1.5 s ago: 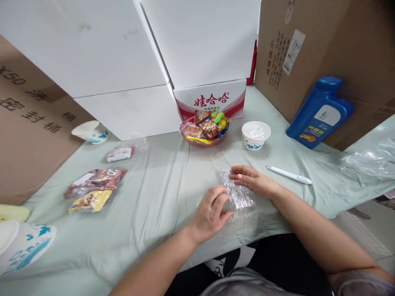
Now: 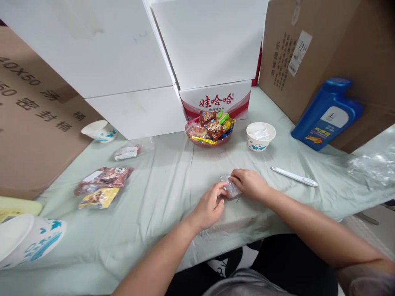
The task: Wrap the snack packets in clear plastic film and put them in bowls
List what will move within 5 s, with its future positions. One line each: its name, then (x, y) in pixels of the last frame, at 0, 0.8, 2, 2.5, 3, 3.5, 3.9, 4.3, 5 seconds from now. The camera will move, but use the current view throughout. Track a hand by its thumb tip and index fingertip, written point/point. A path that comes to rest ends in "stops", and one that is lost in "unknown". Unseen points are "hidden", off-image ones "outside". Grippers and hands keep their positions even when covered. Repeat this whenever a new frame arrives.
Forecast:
clear plastic film: (230, 187) (228, 182) (260, 134) hidden hidden hidden hidden hidden hidden
clear plastic film: (137, 148) (137, 148) (137, 148) (137, 148) (133, 148) (183, 160) (200, 177) (200, 177) (208, 180)
white and red snack packet: (127, 152) (127, 152) (127, 152) (127, 152) (130, 148) (184, 164) (202, 180) (202, 180) (207, 185)
white utility knife: (295, 177) (295, 177) (295, 177) (295, 177) (295, 177) (295, 177) (295, 177) (299, 179) (231, 182)
left hand: (220, 201)/(229, 185) (226, 201)/(233, 196) (224, 202)/(226, 201) (171, 161)/(166, 144) (129, 151)/(126, 147) (176, 153)/(175, 161) (194, 171)/(190, 178) (196, 172)/(195, 173) (212, 191)/(211, 170)
right hand: (230, 177)/(231, 179) (230, 179)/(224, 174) (263, 150)/(264, 143) (277, 178)/(276, 169) (277, 180)/(276, 170) (279, 176)/(275, 169) (281, 176)/(275, 171) (281, 175)/(276, 171) (212, 188)/(205, 184)

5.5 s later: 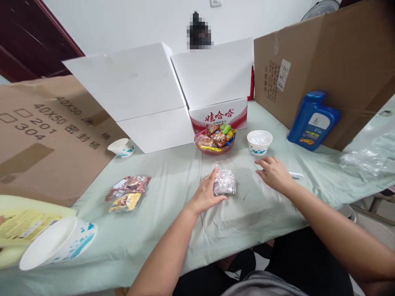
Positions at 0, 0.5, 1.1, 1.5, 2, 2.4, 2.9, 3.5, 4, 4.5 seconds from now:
clear plastic film: (225, 180) (227, 174) (228, 177) (226, 168) (225, 170) (229, 177) (224, 179) (225, 184) (221, 181) (220, 178)
white and red snack packet: (225, 184) (226, 183) (229, 183) (231, 171) (230, 172) (230, 172) (227, 173) (227, 173) (207, 126) (206, 127)
left hand: (224, 196)/(218, 167) (207, 177)/(201, 167) (218, 182)/(217, 180) (190, 172)/(184, 173) (208, 178)/(208, 169) (208, 199)/(212, 198) (227, 196)/(225, 198) (223, 206)/(222, 202) (224, 216)/(222, 200) (221, 220)/(226, 196)
right hand: (257, 169)/(254, 163) (239, 166)/(238, 166) (240, 166)/(239, 167) (256, 153)/(258, 148) (243, 168)/(241, 161) (259, 217)/(246, 207) (229, 185)/(222, 175) (233, 180)/(222, 168) (210, 128)/(202, 123) (240, 201)/(221, 187)

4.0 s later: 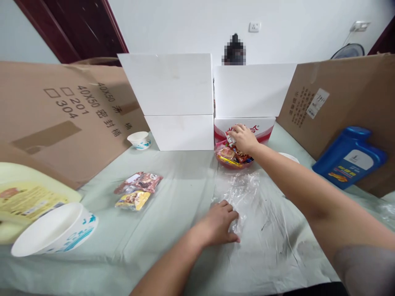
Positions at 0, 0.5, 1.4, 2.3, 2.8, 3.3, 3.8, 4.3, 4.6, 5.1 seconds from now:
clear plastic film: (241, 201) (241, 198) (244, 213) (250, 214) (251, 215) (257, 218) (251, 214) (249, 206) stops
left hand: (238, 244)/(237, 223) (235, 249)/(243, 220) (217, 199)/(215, 195) (219, 203)/(218, 203) (218, 197)/(218, 196) (242, 242)/(246, 211) (236, 241)/(243, 209) (227, 225)/(221, 213) (231, 219)/(226, 216) (238, 239)/(239, 217)
right hand: (236, 141)/(228, 134) (261, 231)/(238, 207) (282, 223)/(275, 215) (291, 233)/(281, 220) (289, 230)/(276, 219) (295, 232)/(279, 218) (265, 242)/(257, 206) (275, 229)/(267, 198) (275, 228)/(268, 199) (276, 234)/(268, 199)

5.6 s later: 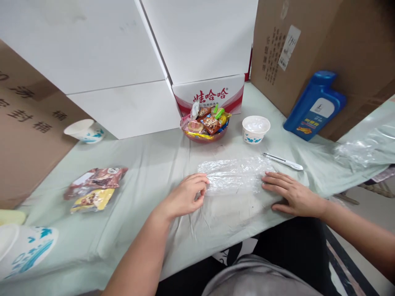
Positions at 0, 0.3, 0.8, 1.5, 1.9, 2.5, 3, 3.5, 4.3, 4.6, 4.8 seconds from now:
clear plastic film: (235, 177) (236, 181) (236, 180) (241, 185) (242, 189) (232, 179) (233, 179) (231, 182) (224, 175) (226, 171) (221, 174)
left hand: (199, 196)/(202, 199) (200, 186)/(200, 187) (203, 174)/(203, 175) (226, 194)/(227, 185) (237, 217)/(245, 199) (236, 219)/(242, 196) (233, 199)/(234, 187) (225, 197)/(232, 194) (220, 191)/(230, 181) (225, 193)/(227, 182) (222, 190)/(223, 181)
right hand: (273, 207)/(261, 187) (277, 190)/(271, 189) (267, 173)/(267, 174) (273, 181)/(277, 184) (264, 195)/(257, 192) (223, 161)/(223, 160) (225, 161)/(221, 158) (244, 201)/(236, 199) (226, 168)/(225, 168) (232, 160)/(228, 157) (227, 180)/(221, 178)

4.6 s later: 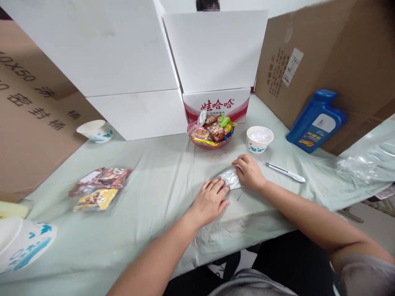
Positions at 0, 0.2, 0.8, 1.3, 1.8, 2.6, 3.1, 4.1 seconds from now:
white utility knife: (285, 172) (285, 172) (285, 172) (285, 172) (285, 172) (278, 171) (266, 176) (283, 174)
brown snack packet: (114, 177) (114, 177) (114, 177) (102, 181) (174, 169) (235, 199) (231, 191) (233, 184)
clear plastic film: hidden hidden hidden (103, 181) (175, 169) (236, 195) (233, 188) (225, 179)
left hand: (227, 200)/(230, 189) (224, 197)/(226, 188) (222, 198)/(225, 191) (141, 171)/(125, 164) (172, 169)/(171, 162) (239, 214)/(241, 201) (220, 193)/(223, 185) (192, 176)/(188, 170)
right hand: (235, 167)/(231, 165) (230, 188)/(223, 185) (250, 150)/(254, 144) (254, 148)/(255, 145) (250, 149)/(254, 145) (281, 173)/(275, 168) (271, 176)/(261, 173) (256, 165)/(253, 164)

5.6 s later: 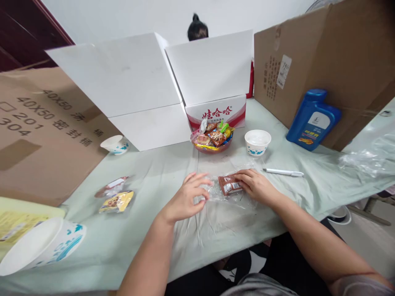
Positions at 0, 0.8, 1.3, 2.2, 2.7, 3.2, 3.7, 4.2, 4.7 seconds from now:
brown snack packet: (231, 184) (243, 142) (209, 124) (209, 127) stops
clear plastic film: (227, 196) (237, 185) (236, 188) (228, 191) (231, 202) (228, 192) (225, 189) (237, 190) (228, 193)
left hand: (206, 200)/(209, 203) (215, 219)/(215, 185) (215, 219)/(215, 185) (214, 239)/(215, 217) (203, 214)/(199, 211) (199, 189)/(198, 183) (196, 184)/(194, 184) (224, 207)/(225, 186) (223, 207)/(224, 185)
right hand: (240, 182)/(231, 178) (247, 147)/(244, 136) (212, 131)/(206, 121) (272, 210)/(264, 208) (268, 199)/(266, 199) (254, 175)/(251, 174) (251, 174)/(253, 174) (256, 172)/(258, 172) (239, 213)/(232, 187)

